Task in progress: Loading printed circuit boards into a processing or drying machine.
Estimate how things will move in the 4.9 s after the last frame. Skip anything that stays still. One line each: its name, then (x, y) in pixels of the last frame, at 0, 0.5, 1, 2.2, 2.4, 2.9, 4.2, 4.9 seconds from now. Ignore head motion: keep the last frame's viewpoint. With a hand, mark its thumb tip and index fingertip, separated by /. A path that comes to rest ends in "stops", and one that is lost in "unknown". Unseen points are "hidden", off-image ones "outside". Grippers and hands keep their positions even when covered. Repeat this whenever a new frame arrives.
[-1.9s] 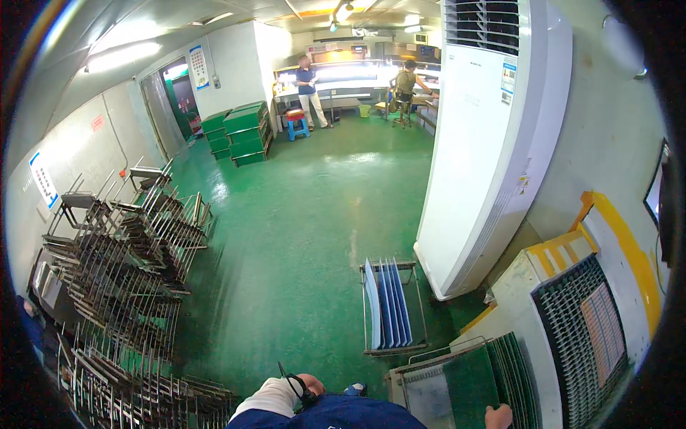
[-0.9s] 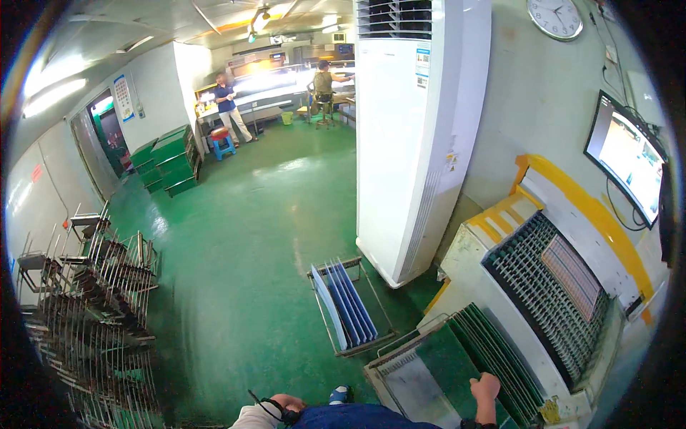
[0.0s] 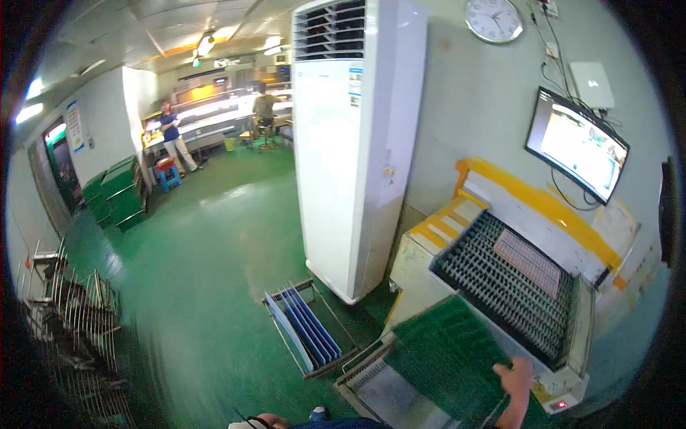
green printed circuit board: (450, 359) (523, 300) (527, 304) (517, 304) (503, 303) (499, 297) (473, 274) (473, 274)
left hand: (281, 425)/(283, 420) (289, 420)/(289, 419) (286, 417)/(287, 416) outside/(292, 427) outside outside/(297, 427) outside/(295, 427) outside/(294, 423)
right hand: (497, 369)/(508, 362) (524, 371)/(530, 361) (507, 352)/(506, 350) (507, 338)/(498, 340) (509, 331)/(498, 337) (511, 328)/(505, 338) (450, 372)/(457, 365) (458, 371)/(466, 371)

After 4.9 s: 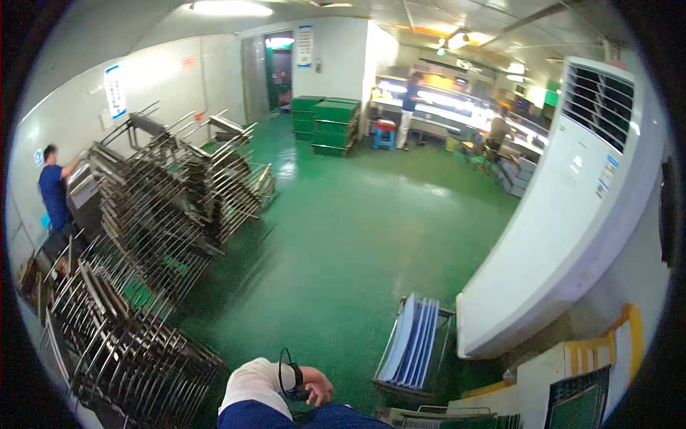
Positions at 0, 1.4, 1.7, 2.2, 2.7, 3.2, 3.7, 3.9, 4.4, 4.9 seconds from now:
left hand: (320, 406)/(332, 409) (329, 388)/(361, 387) (387, 363)/(420, 337) (415, 421)/(495, 415) outside (449, 413)/(534, 381) (375, 381)/(440, 414) (394, 363)/(483, 394) (480, 296)/(551, 285) (466, 328)/(544, 315)

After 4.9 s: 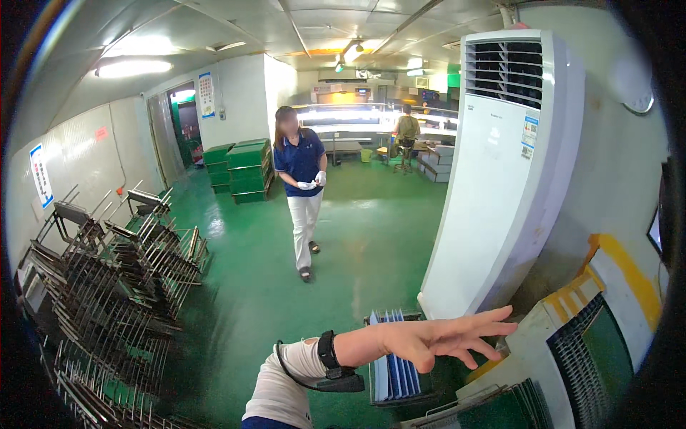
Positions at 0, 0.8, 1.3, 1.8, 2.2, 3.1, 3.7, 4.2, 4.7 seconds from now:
green printed circuit board: (498, 416) (496, 423) (501, 424) (502, 428) outside outside outside outside (497, 428)
left hand: (420, 361)/(506, 306) (463, 355)/(490, 318) outside outside outside outside outside outside outside

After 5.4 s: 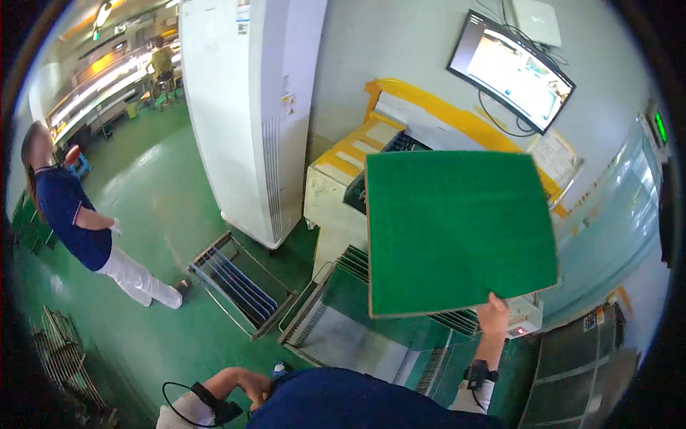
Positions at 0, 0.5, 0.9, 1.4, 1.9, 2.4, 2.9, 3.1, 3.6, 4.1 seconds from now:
green printed circuit board: (459, 232) (447, 227) (449, 222) (450, 216) (429, 210) stops
right hand: (493, 292)/(493, 279) (450, 272)/(448, 274) (446, 266)/(437, 273) (442, 261)/(432, 264) (428, 270)/(421, 272) (397, 320)/(397, 307) (400, 314)/(403, 305) (402, 312)/(407, 305) (405, 305)/(412, 295) (425, 295)/(431, 282)

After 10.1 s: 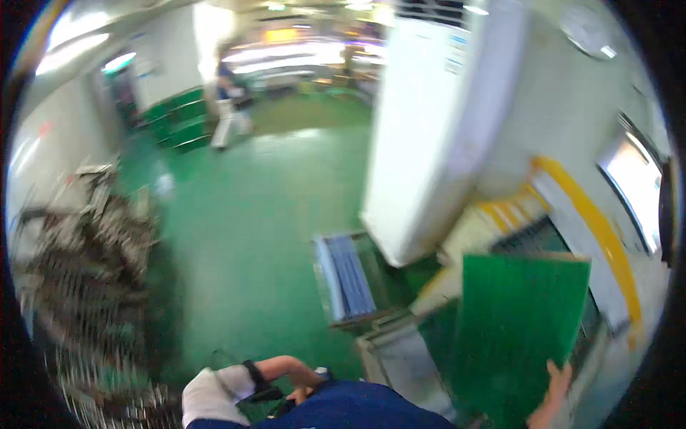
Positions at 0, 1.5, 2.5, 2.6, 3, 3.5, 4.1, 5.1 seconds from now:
green printed circuit board: (518, 338) (543, 323) (550, 320) (550, 320) (550, 320) (555, 316) (552, 315) (558, 309)
left hand: (293, 402)/(300, 400) (388, 361)/(388, 362) (372, 366)/(370, 369) (366, 364)/(363, 368) (419, 348)/(429, 343) (517, 329)/(530, 310) (518, 314)/(531, 298) (520, 306)/(533, 290)
right hand: (554, 361)/(561, 356) (514, 344)/(507, 344) (457, 416)/(452, 410) (450, 426)/(446, 421) outside outside outside outside

